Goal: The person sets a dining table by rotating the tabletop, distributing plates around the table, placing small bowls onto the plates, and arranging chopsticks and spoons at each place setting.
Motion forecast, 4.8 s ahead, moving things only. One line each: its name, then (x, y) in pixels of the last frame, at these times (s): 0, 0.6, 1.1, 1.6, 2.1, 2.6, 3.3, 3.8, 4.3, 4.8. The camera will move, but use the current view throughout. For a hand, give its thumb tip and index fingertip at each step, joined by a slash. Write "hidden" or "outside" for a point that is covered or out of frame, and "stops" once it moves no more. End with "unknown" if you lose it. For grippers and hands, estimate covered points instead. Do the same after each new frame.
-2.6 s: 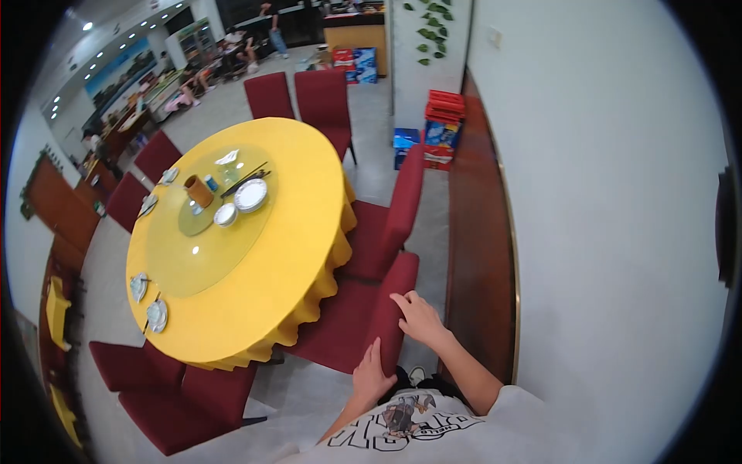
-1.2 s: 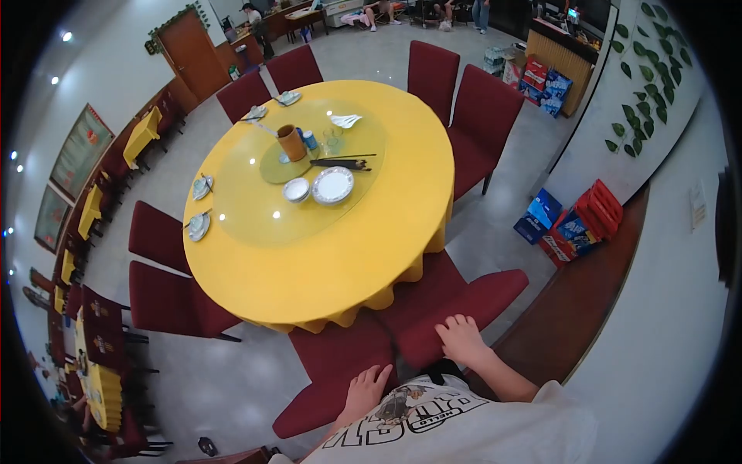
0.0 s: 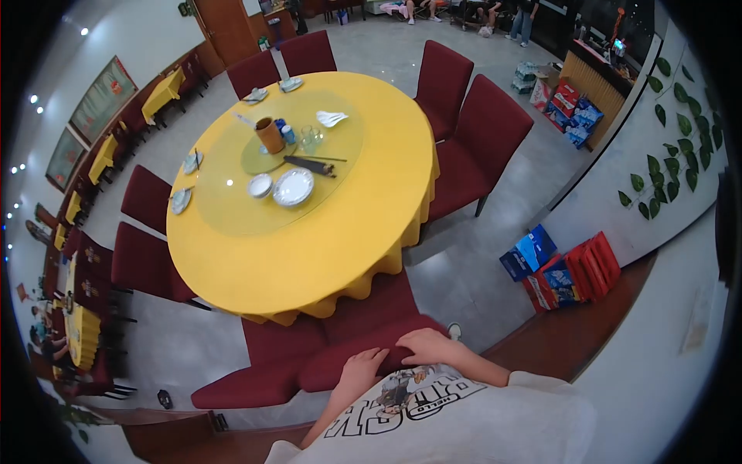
white plate with patterned rim: (293, 187) (293, 187) (293, 187) (293, 187) (293, 187) (293, 187) (290, 190) (274, 235) (241, 281) (239, 279)
left hand: (387, 378)/(388, 355) (453, 339)/(438, 322) (446, 301)/(436, 303) (409, 231)/(399, 228) (329, 199)/(323, 205) (289, 204)/(291, 215) (284, 205)/(283, 209) (275, 254)/(272, 260) (245, 296)/(244, 302) (242, 295)/(240, 304)
right hand: (405, 364)/(400, 344) (485, 302)/(475, 290) (471, 261)/(460, 254) (439, 217)/(427, 215) (423, 168)/(414, 168) (416, 189)/(410, 189) (408, 190)/(403, 189) (362, 208)/(358, 210) (310, 185)/(316, 183) (309, 185)/(314, 182)

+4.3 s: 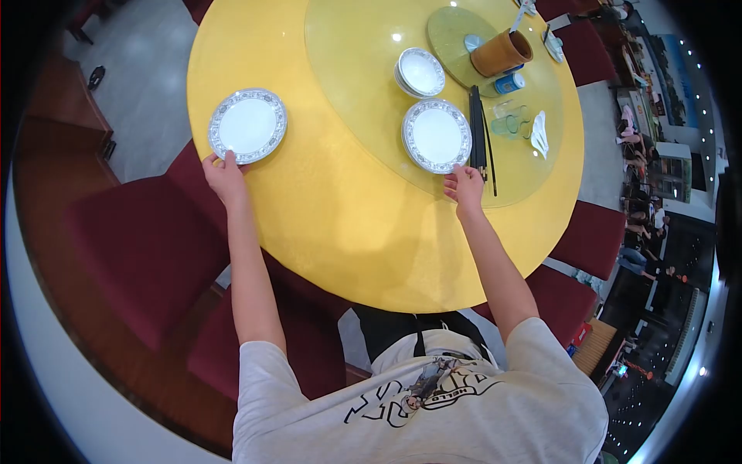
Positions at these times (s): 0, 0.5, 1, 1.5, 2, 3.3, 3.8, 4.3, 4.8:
white plate with patterned rim: (437, 136) (438, 138) (427, 199) (380, 244) stops
white plate with patterned rim: hidden hidden (434, 133) (434, 133) (434, 133) (503, 267) (522, 235) stops
left hand: (229, 151)/(221, 153) (226, 148)/(212, 151) (283, 199)/(283, 192) (353, 254)/(345, 254) (384, 188)/(369, 186) (494, 267)/(489, 271) (513, 236)/(510, 240) (496, 225)/(493, 227) (404, 148)/(392, 146)
right hand: (456, 164)/(459, 169) (455, 163)/(461, 167) (453, 223)/(454, 217) (407, 256)/(409, 252) (460, 192)/(456, 198) (507, 289)/(507, 290) (526, 254)/(526, 254) (542, 256)/(539, 255) (475, 203)/(469, 199)

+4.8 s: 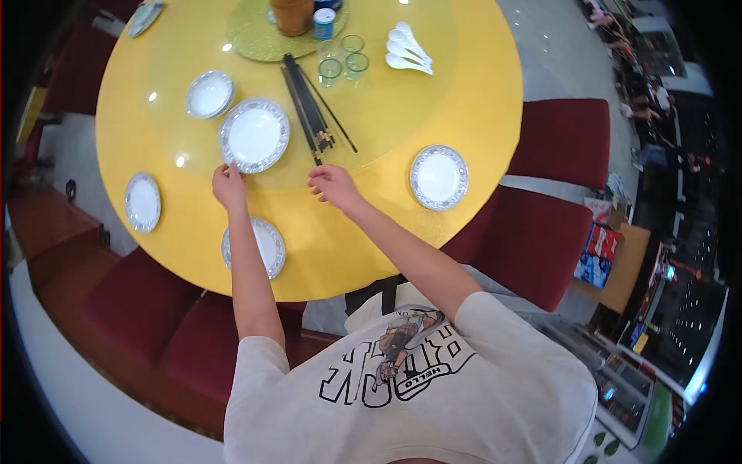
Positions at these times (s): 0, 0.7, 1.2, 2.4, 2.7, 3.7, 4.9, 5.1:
white plate with patterned rim: (254, 136) (292, 188) (481, 124) (493, 92) stops
small white bowl: (210, 94) (210, 94) (210, 94) (210, 94) (210, 94) (207, 99) (142, 200) (142, 200)
left hand: (233, 164)/(229, 166) (268, 221)/(267, 220) (456, 136)/(451, 136) (401, 171)/(396, 164) (210, 181)/(210, 175) (197, 121)/(197, 122) (139, 231)/(144, 232) (162, 170)/(165, 171)
right hand: (313, 180)/(310, 177) (330, 180)/(334, 164) (499, 131)/(496, 128) (514, 156)/(511, 152) (366, 160)/(362, 155) (229, 100)/(238, 87) (153, 167)/(153, 157) (216, 97)/(220, 88)

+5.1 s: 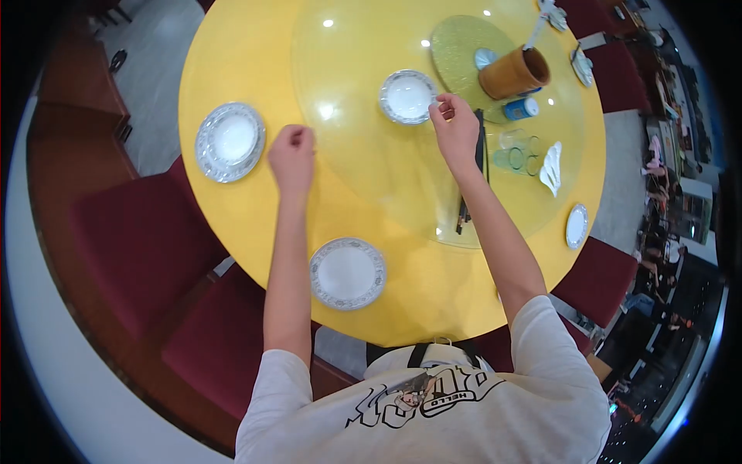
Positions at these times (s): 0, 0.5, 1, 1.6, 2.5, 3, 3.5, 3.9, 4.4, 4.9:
small white bowl: (408, 96) (410, 98) (370, 214) (353, 275) stops
small white bowl: hidden hidden (408, 100) (408, 100) (416, 101) (530, 264) (523, 286) stops
small white bowl: hidden hidden hidden hidden hidden (408, 100) (408, 100) (408, 100) (408, 100) (417, 144)
left hand: (306, 129)/(306, 132) (389, 101)/(376, 94) (337, 219)/(331, 215) (331, 285)/(327, 283) (391, 100)/(381, 93) (521, 253)/(518, 249) (523, 277)/(520, 272) (517, 261)/(512, 256) (384, 104)/(373, 103) (393, 150)/(390, 157)
right hand: (432, 108)/(438, 102) (435, 102)/(438, 101) (400, 219)/(404, 214) (380, 273)/(382, 268) (444, 113)/(445, 109) (535, 279)/(535, 277) (522, 301)/(522, 299) (537, 307)/(538, 305) (444, 135)/(441, 131) (438, 164)/(439, 160)

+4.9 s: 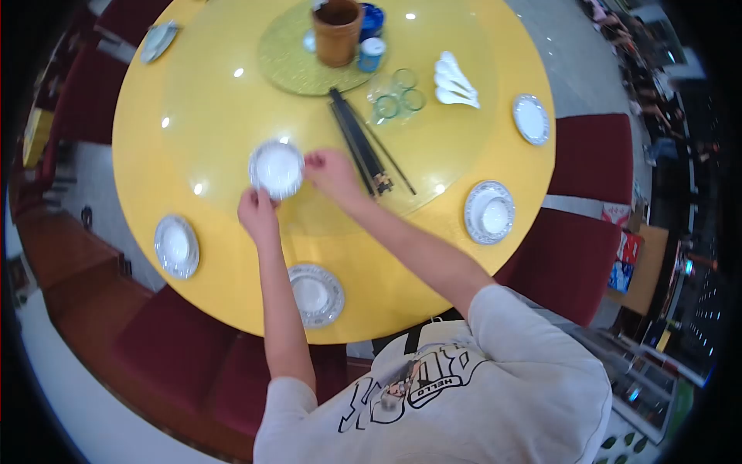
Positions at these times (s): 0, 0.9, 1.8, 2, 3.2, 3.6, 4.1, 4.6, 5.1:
small white bowl: (277, 169) (542, 131) (537, 120) stops
pair of black chopsticks: hidden hidden hidden hidden (358, 163) (353, 155) (363, 189) (383, 262) (340, 297)
left hand: (262, 188)/(266, 193) (529, 129)/(527, 131) (524, 130)/(522, 139) (507, 182)/(508, 188) (367, 222)/(357, 217) (376, 198)/(362, 199) (378, 236)/(366, 239) (397, 308)/(389, 306) (372, 340)/(362, 338)
right hand: (305, 172)/(307, 167) (552, 143)/(550, 141) (554, 152)/(552, 155) (551, 218)/(548, 221) (391, 211)/(392, 206) (393, 214)/(392, 206) (378, 228)/(373, 231) (389, 300)/(389, 301) (355, 327)/(358, 330)

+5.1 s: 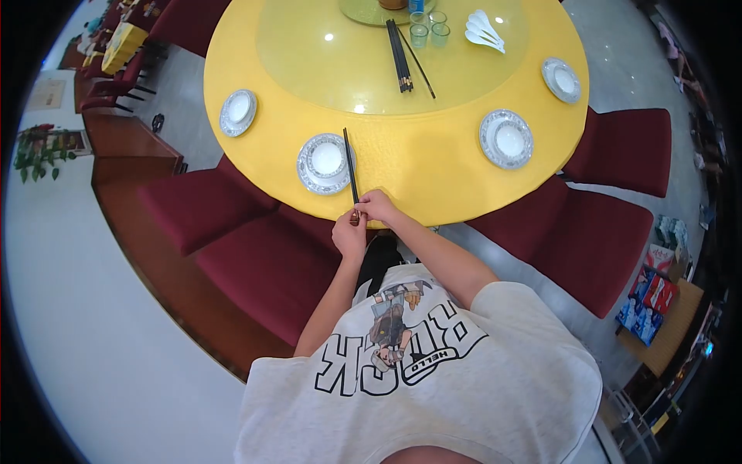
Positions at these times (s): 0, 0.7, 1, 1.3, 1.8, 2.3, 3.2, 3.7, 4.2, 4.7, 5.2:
pair of black chopsticks: (351, 173) (349, 162) (346, 166) (345, 158) stops
pair of black chopsticks: hidden hidden hidden (397, 51) (400, 51) (395, 57) (340, 91) (251, 126) stops
left hand: (364, 213)/(356, 211) (344, 202)/(336, 197) (341, 211)/(331, 206) (394, 122)/(388, 120) (398, 91)/(390, 94) (392, 98)/(381, 98) (337, 133)/(329, 138) (248, 159)/(250, 158) (243, 155)/(244, 155) (238, 164)/(238, 164) (318, 125)/(316, 122)
right hand: (355, 205)/(357, 209) (353, 188)/(358, 190) (395, 164)/(396, 164) (424, 134)/(420, 134) (437, 143)/(433, 142) (439, 139)/(436, 139) (338, 102)/(336, 108) (253, 135)/(255, 138) (245, 134)/(248, 138) (281, 138)/(284, 139) (375, 112)/(375, 110)

